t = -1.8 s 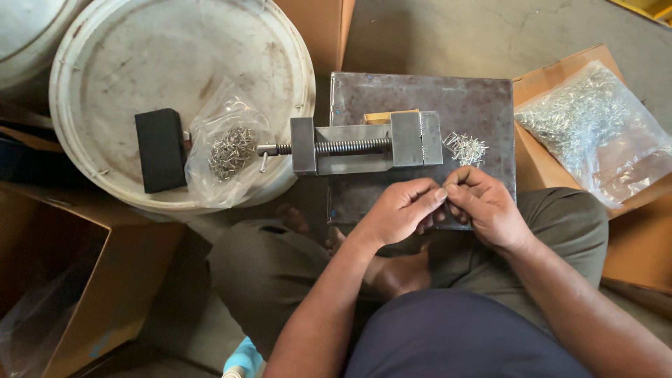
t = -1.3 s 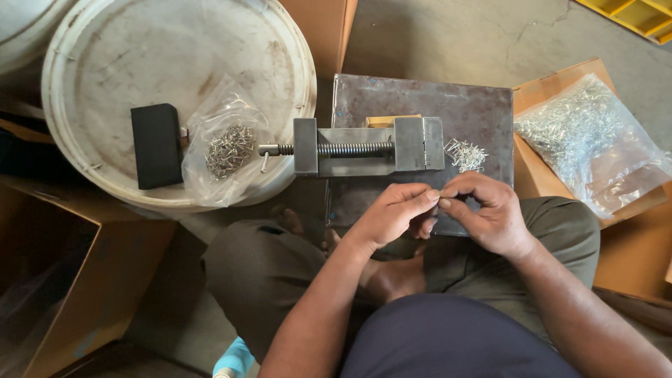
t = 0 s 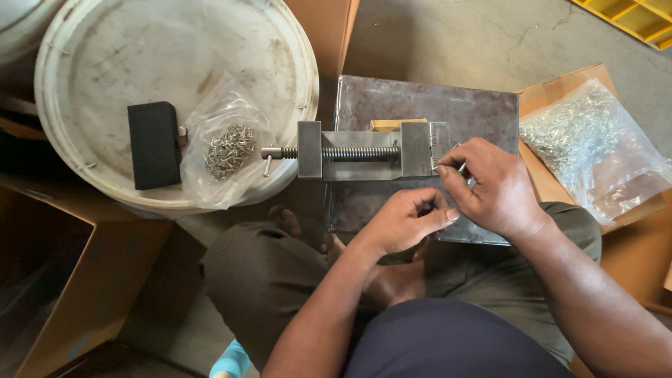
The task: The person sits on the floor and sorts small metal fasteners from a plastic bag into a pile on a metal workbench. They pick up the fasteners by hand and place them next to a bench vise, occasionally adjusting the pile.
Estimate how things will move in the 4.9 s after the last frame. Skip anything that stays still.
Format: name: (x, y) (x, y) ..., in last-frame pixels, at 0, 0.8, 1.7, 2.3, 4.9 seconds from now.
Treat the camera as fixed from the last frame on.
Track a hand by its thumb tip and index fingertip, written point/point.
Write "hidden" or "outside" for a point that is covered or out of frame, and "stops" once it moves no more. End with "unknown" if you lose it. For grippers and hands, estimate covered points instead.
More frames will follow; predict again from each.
left hand: (455, 215)/(444, 222) (457, 217)/(448, 222) (452, 215)/(445, 223) (453, 215)/(448, 222) (421, 205)/(423, 204)
right hand: (443, 171)/(448, 165) (444, 165)/(450, 160) (508, 162)/(509, 155) (478, 176)/(483, 170) (404, 155)/(413, 156)

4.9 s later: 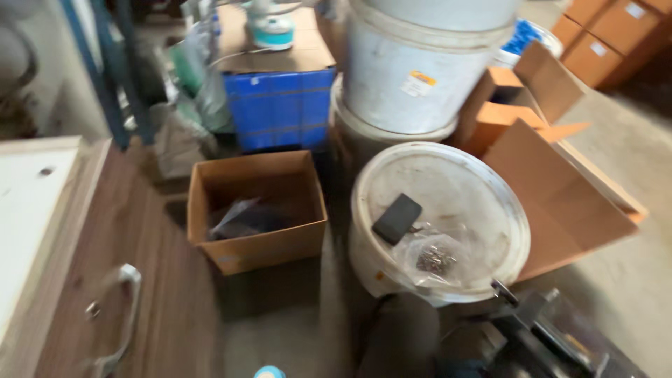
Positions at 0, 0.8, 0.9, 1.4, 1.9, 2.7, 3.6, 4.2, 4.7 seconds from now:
small metal pin: hidden hidden hidden hidden hidden outside (594, 364) (591, 362) hidden
right hand: (553, 355)/(559, 366) (609, 370)/(617, 367) (607, 367)/(616, 366) (605, 373)/(615, 361) outside outside (609, 376)/(615, 373) (598, 371)/(604, 364) outside

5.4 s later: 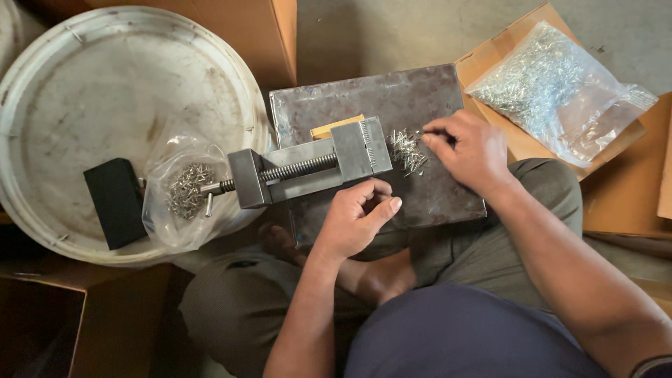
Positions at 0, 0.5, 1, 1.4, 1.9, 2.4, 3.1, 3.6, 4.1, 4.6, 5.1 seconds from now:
small metal pin: hidden hidden hidden (412, 172) (399, 177) (407, 183) (392, 195) (373, 165) (369, 162) hidden hidden
left hand: (399, 203)/(393, 202) (397, 202)/(391, 201) (396, 202)/(390, 202) (391, 201)/(388, 198) (395, 201)/(388, 199) (395, 202)/(391, 187) (385, 196)/(390, 205) (391, 197)/(389, 200) stops
right hand: (426, 138)/(429, 130) (429, 138)/(433, 136) (432, 143)/(435, 137) (418, 178)/(419, 169) (407, 184)/(406, 174) (414, 185)/(410, 187) (401, 195)/(400, 187) (384, 163)/(387, 158) (380, 165)/(381, 158) (387, 163)/(384, 153) (424, 163)/(426, 150)

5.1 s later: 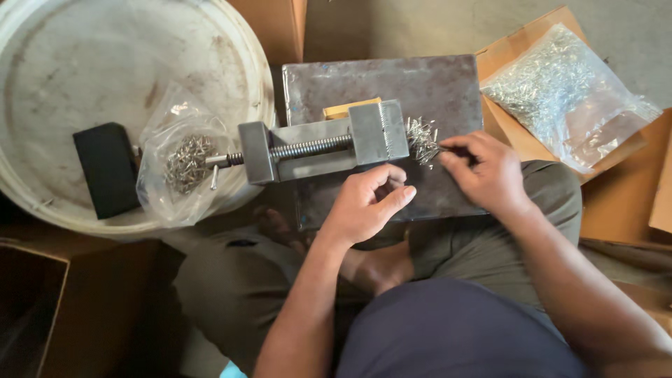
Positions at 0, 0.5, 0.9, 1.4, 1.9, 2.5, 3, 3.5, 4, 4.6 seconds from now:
small metal pin: hidden hidden (440, 144) (441, 152) (410, 179) (412, 156) (394, 148) hidden hidden hidden
right hand: (443, 157)/(447, 144) (436, 154)/(439, 144) (450, 150)/(445, 142) (452, 153)/(447, 152) (416, 188)/(413, 170) (424, 161)/(424, 153) (408, 151)/(405, 142) (416, 146)/(412, 134) (446, 163)/(447, 152) (443, 165)/(442, 159)

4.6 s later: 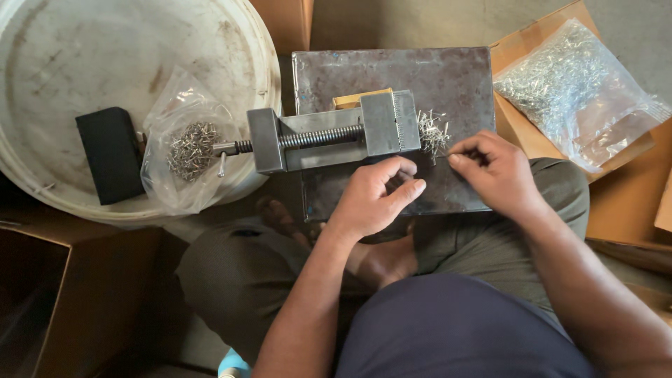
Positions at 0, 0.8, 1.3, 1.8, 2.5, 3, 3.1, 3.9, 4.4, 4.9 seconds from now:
small metal pin: (444, 155) (422, 163) (406, 140) hidden hidden hidden hidden hidden hidden hidden
left hand: (423, 185)/(416, 175) (416, 171)/(415, 180) (426, 183)/(420, 174) (425, 184)/(418, 170) (429, 185)/(423, 173) (434, 193)/(428, 179) (434, 200)/(427, 185) (420, 184)/(416, 171) (423, 186)/(416, 173) (414, 185)/(410, 173)
right hand: (454, 160)/(453, 154) (430, 166)/(433, 158) (418, 142)/(420, 133) (422, 143)/(422, 126) (464, 159)/(466, 152) (464, 170)/(470, 165) (463, 178)/(470, 173) (457, 167)/(462, 163) (448, 174)/(455, 167) (456, 167)/(455, 162)

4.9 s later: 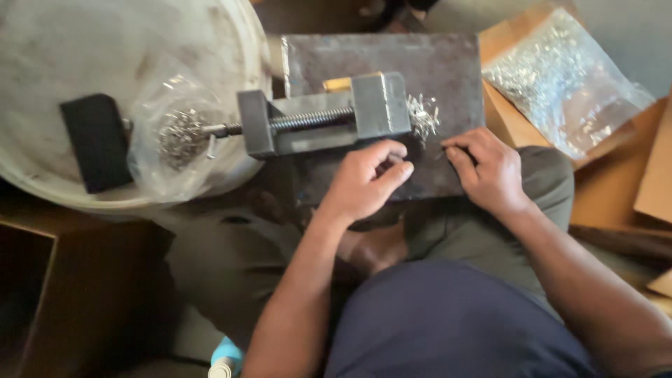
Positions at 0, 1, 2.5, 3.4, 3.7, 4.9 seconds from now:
small metal pin: (441, 150) (427, 161) (404, 157) (385, 136) (386, 134) hidden
right hand: (450, 152)/(449, 147) (439, 165)/(432, 157) (414, 158)/(413, 151) (396, 137)/(397, 125) (397, 137)/(398, 124) (407, 130)/(408, 116)

